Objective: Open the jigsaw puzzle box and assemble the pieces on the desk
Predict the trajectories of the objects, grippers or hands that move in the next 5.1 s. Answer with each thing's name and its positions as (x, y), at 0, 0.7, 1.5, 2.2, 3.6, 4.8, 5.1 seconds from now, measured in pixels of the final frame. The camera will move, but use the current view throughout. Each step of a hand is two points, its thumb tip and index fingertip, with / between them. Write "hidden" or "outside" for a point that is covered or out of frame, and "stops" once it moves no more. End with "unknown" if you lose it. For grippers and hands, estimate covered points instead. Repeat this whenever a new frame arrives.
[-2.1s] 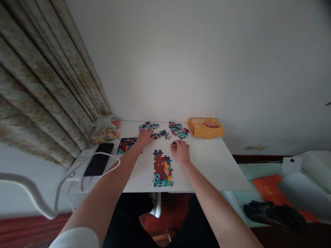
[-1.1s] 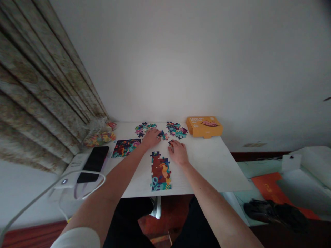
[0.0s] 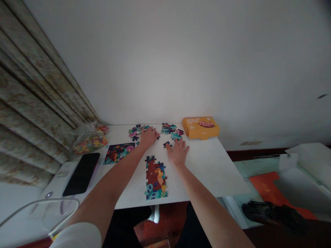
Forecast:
teal leaf-pattern puzzle piece: hidden (166, 128) (150, 152) (142, 183) hidden (139, 193) (139, 193)
left hand: (158, 134)/(159, 131) (166, 134)/(166, 127) (152, 154)/(151, 148) (139, 182)/(142, 177) (145, 205)/(150, 194) (146, 179)/(147, 170) (147, 180)/(147, 170)
right hand: (169, 144)/(176, 139) (165, 147)/(169, 143) (168, 145)/(172, 141) (157, 181)/(155, 168) (156, 179)/(156, 166) (127, 134)/(133, 130) (130, 137)/(129, 133)

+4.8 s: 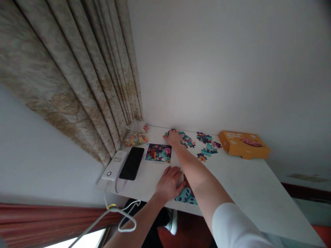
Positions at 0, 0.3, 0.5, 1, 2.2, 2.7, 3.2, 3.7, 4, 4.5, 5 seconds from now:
dark blue puzzle piece: hidden hidden hidden hidden hidden (176, 140) (191, 152) (206, 168) (207, 167) (200, 165) (198, 166)
dark green patterned puzzle piece: (167, 135) (168, 136) (172, 139) (194, 145) hidden hidden hidden hidden hidden hidden hidden
left hand: (184, 183)/(184, 174) (184, 184)/(184, 174) (184, 184)/(184, 174) (183, 182)/(184, 174) (180, 145)/(174, 141) (177, 142)/(175, 139) (188, 150)/(186, 149) (205, 167)/(200, 167) (197, 170)/(198, 167) (200, 185)/(199, 174) (199, 185)/(199, 174)
right hand: (165, 135)/(169, 132) (167, 138)/(166, 135) (172, 141)/(170, 137) (193, 145)/(191, 143) (204, 156)/(206, 151) (204, 156)/(206, 152) (207, 155)/(208, 152) (208, 168)/(205, 160) (208, 168)/(206, 161) (199, 164)/(198, 159) (198, 165)/(195, 160)

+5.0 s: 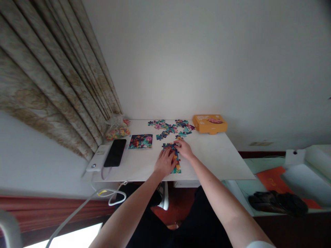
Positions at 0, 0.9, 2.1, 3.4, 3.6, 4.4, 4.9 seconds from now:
orange and navy puzzle piece: (178, 137) (178, 137) (179, 138) (173, 140) stops
left hand: (175, 160)/(175, 152) (175, 160)/(176, 152) (170, 153)/(172, 149) stops
right hand: (175, 146)/(173, 143) (175, 150)/(172, 149) (178, 139)/(182, 135) (171, 140)/(172, 137) (170, 140)/(171, 138) (172, 140)/(172, 139) (173, 151)/(171, 145)

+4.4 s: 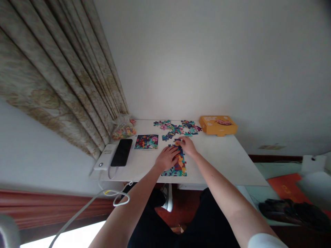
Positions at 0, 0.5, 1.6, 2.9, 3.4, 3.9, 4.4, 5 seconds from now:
teal and red puzzle piece: hidden hidden hidden hidden hidden hidden (180, 131) (190, 134)
left hand: (178, 158)/(181, 152) (177, 155)/(179, 152) (169, 140)/(172, 138) (174, 154)/(175, 150) stops
right hand: (178, 141)/(178, 140) (179, 152)/(177, 146) (176, 155)/(176, 147) (186, 140)/(185, 139) (177, 132)/(178, 129) (174, 134)/(175, 128) (179, 132)/(178, 127) (188, 132)/(191, 129)

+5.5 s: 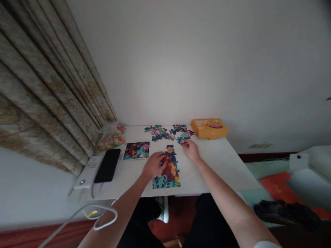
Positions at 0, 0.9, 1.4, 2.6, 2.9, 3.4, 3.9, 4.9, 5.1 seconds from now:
navy and teal puzzle piece: (147, 130) (147, 130) (147, 130) (148, 129) (139, 131) stops
pink flower puzzle piece: hidden hidden hidden hidden (154, 132) (153, 133) (143, 133) stops
left hand: (166, 161)/(166, 157) (165, 161)/(167, 157) (166, 161)/(167, 157) (156, 133)/(156, 129) (144, 134)/(143, 132) (159, 136)/(160, 132) (150, 135)/(148, 134) (152, 132)/(153, 128) (156, 133)/(155, 129)

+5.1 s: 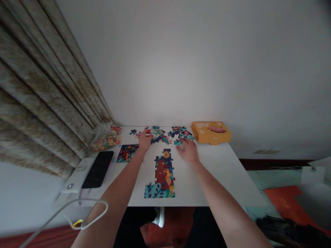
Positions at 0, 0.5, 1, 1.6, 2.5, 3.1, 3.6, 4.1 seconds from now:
light teal and white puzzle piece: (148, 133) (164, 159) (178, 170) (183, 165) (190, 160) (194, 154) stops
left hand: (153, 136)/(152, 131) (160, 159)/(160, 154) (175, 171)/(176, 166) (169, 179)/(170, 168) (169, 179)/(170, 168) (186, 140)/(182, 133) (184, 140)/(182, 132) (184, 147)/(182, 142)
right hand: (178, 145)/(180, 140) (185, 143)/(187, 141) (179, 172)/(177, 167) (186, 164)/(183, 159) (188, 162)/(189, 156) (193, 158)/(193, 153) stops

